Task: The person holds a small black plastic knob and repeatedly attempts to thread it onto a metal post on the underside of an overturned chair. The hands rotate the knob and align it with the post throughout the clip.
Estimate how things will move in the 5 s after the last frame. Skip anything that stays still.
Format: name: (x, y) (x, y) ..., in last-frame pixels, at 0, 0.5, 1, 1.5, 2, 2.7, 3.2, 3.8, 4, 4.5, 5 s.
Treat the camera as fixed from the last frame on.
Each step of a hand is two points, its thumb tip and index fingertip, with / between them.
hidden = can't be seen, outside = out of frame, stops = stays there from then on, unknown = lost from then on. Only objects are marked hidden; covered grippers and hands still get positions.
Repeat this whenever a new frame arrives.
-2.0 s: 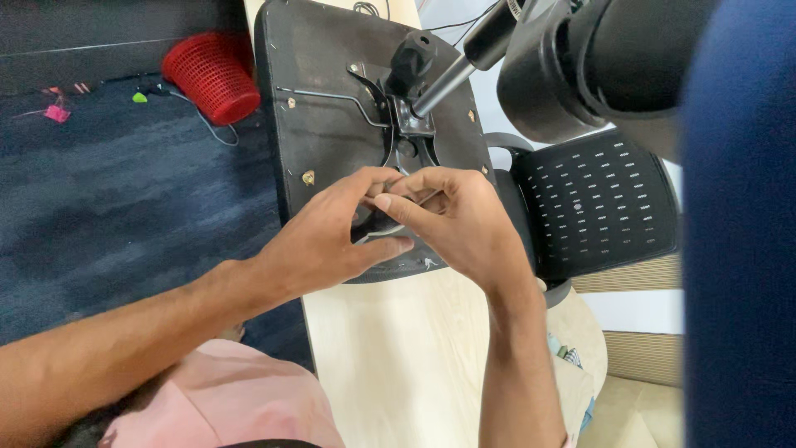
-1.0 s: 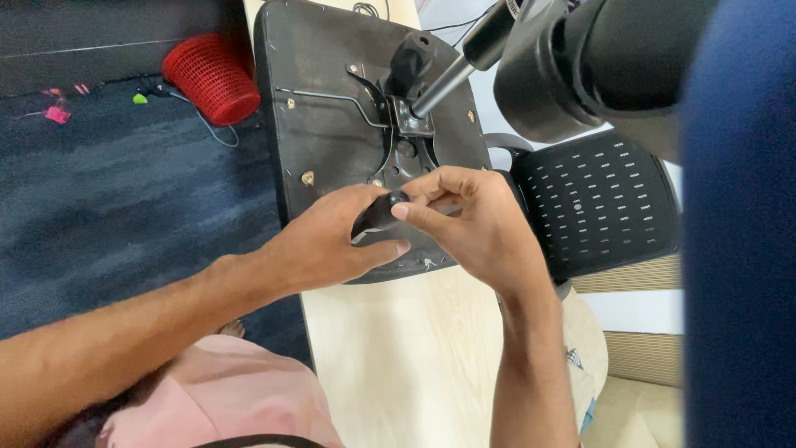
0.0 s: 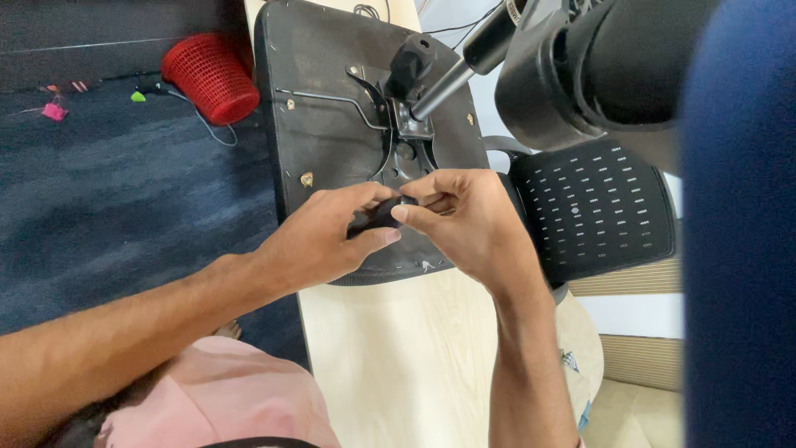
left hand: (399, 238)/(401, 202) (400, 239)/(398, 211) (398, 243)/(393, 215) (394, 237)/(393, 209) (398, 250)/(381, 215) (396, 242)/(384, 196) (397, 243)/(381, 199) (396, 247)/(390, 215) (395, 250)/(388, 220) (394, 242)/(385, 216) (395, 252)/(396, 217)
right hand: (394, 210)/(397, 199) (392, 202)/(405, 210) (389, 199)/(406, 211) (405, 222)/(380, 199) (380, 221)/(375, 196) (379, 204)/(387, 198) (386, 212)/(397, 209) (398, 220)/(391, 197) (389, 220)/(397, 220) (382, 203)/(399, 217) (394, 227)/(405, 207)

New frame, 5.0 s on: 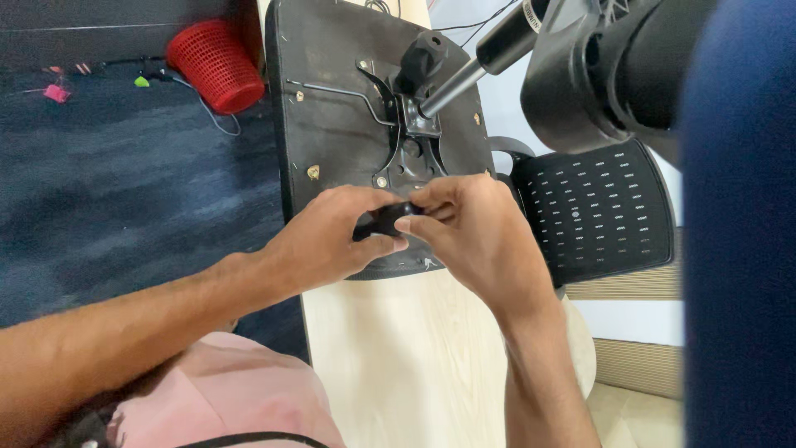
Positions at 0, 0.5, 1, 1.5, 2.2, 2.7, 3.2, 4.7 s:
small black plastic knob: (391, 218) (383, 219) (399, 202) (397, 208) (386, 212) (395, 215) stops
left hand: (405, 246)/(408, 211) (407, 247)/(403, 220) (410, 229)/(413, 200) (402, 235)/(400, 213) (404, 231)/(402, 204) (404, 235)/(405, 206) (398, 239)/(401, 222) (389, 250)/(369, 224)
right hand: (406, 221)/(417, 202) (390, 205)/(418, 226) (399, 211)/(400, 180) (401, 214)/(415, 214) (391, 180)/(412, 220) (394, 232)/(390, 198) (389, 207)/(410, 222) (387, 215)/(390, 202)

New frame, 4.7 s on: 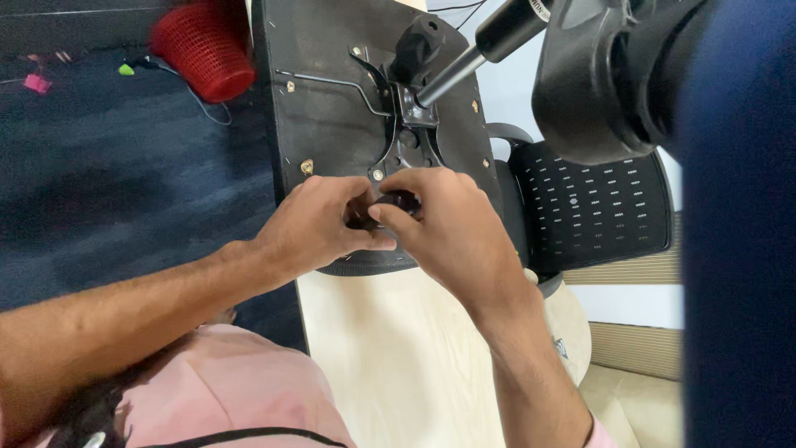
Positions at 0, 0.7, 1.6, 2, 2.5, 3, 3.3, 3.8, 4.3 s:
left hand: (384, 247)/(363, 219) (388, 236)/(392, 203) (378, 228)/(376, 198) (381, 230)/(380, 199) (382, 238)/(377, 204) (389, 236)/(379, 200) (385, 225)/(387, 189) (393, 226)/(385, 197) (403, 231)/(397, 192)
right hand: (381, 212)/(384, 198) (375, 208)/(367, 174) (384, 201)/(390, 176) (386, 197)/(392, 163) (394, 199)/(408, 185) (388, 210)/(377, 184) (373, 196)/(375, 162) (379, 203)/(373, 164) (386, 192)/(396, 174)

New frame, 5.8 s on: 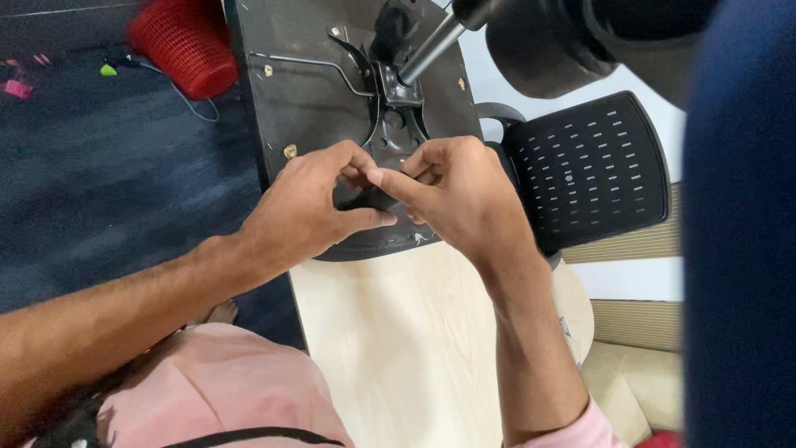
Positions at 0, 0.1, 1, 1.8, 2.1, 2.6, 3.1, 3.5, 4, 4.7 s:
small black plastic knob: (374, 197) (382, 190) (369, 197) (372, 193) (376, 195) (370, 191) (374, 190) (362, 197) (360, 210) (350, 207)
left hand: (385, 223)/(368, 181) (385, 218)/(383, 184) (393, 236)/(376, 188) (390, 231)/(388, 197) (390, 228)/(381, 191) (387, 225)/(378, 197) (384, 214)/(373, 196) (337, 222)/(334, 231) (330, 232)/(325, 233) (314, 233)/(315, 235)
right hand: (393, 188)/(417, 201) (373, 191)/(384, 165) (385, 197)/(383, 186) (387, 198)/(401, 187) (388, 194)/(414, 199) (391, 181)/(424, 212) (373, 211)/(373, 158) (370, 205)/(400, 197) (385, 190)/(372, 175) (358, 216)/(368, 191)

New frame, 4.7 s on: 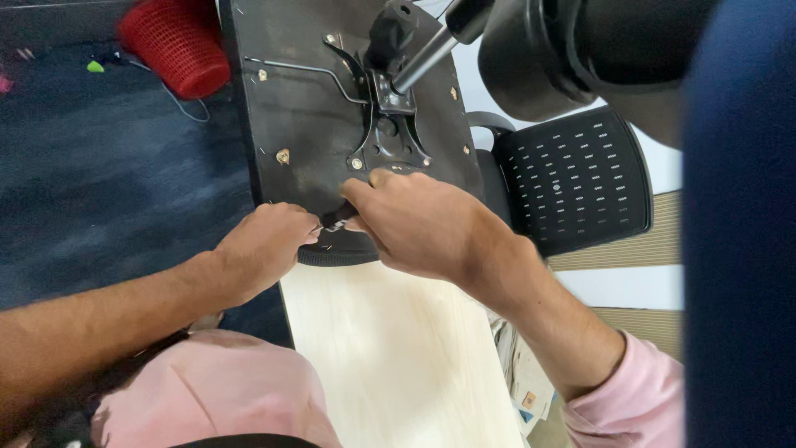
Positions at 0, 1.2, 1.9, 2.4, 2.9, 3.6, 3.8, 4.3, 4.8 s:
small black plastic knob: (345, 213) (344, 205) (335, 208) (337, 212) (342, 207) (337, 214) (344, 214) (337, 221) (362, 223)
left hand: (308, 238)/(309, 240) (322, 237)/(310, 242) (321, 232)/(306, 245) (329, 232)/(311, 244) (317, 236)/(309, 239) (334, 228)/(318, 228) (335, 229)/(325, 228) (361, 231)/(352, 215) (354, 238)/(369, 217)
right hand: (352, 223)/(362, 199) (349, 222)/(353, 201) (332, 185)/(376, 211) (337, 168)/(379, 197) (346, 221)/(370, 201) (343, 188)/(352, 190) (354, 232)/(339, 194) (345, 210)/(366, 222) (373, 244)/(354, 209)

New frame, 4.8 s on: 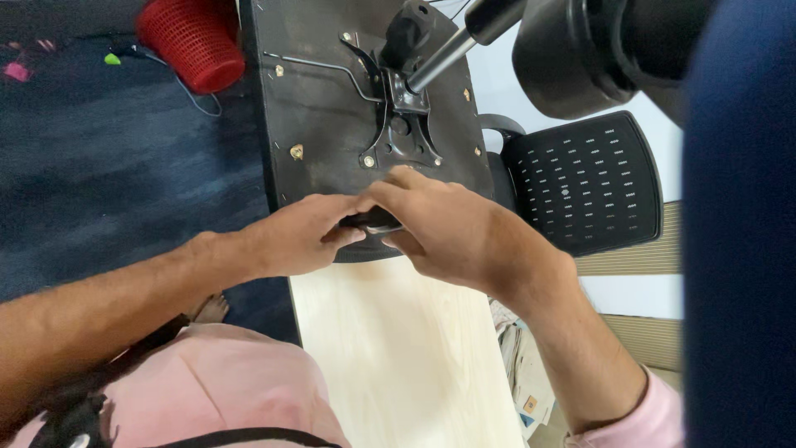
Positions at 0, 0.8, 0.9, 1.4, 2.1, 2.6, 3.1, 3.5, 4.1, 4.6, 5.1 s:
small black plastic knob: (372, 220) (367, 194) (365, 193) (367, 216) (369, 196) (371, 204) (371, 196) (369, 195) (359, 205) (375, 196) (367, 200)
left hand: (363, 235)/(377, 215) (368, 229)/(358, 210) (370, 230)/(351, 205) (363, 236)/(368, 222) (372, 242)/(364, 201) (363, 227)/(372, 198) (364, 222)/(361, 204) (371, 224)/(357, 199) (369, 232)/(371, 213) (356, 215)/(364, 194) (357, 217)/(363, 190)
right hand: (383, 241)/(365, 206) (368, 206)/(371, 181) (363, 205)/(370, 186) (370, 229)/(357, 199) (367, 209)/(392, 200) (381, 215)/(366, 184) (363, 211)/(361, 175) (367, 184)/(408, 199) (360, 201)/(397, 216) (373, 211)/(356, 174) (376, 180)/(391, 200)

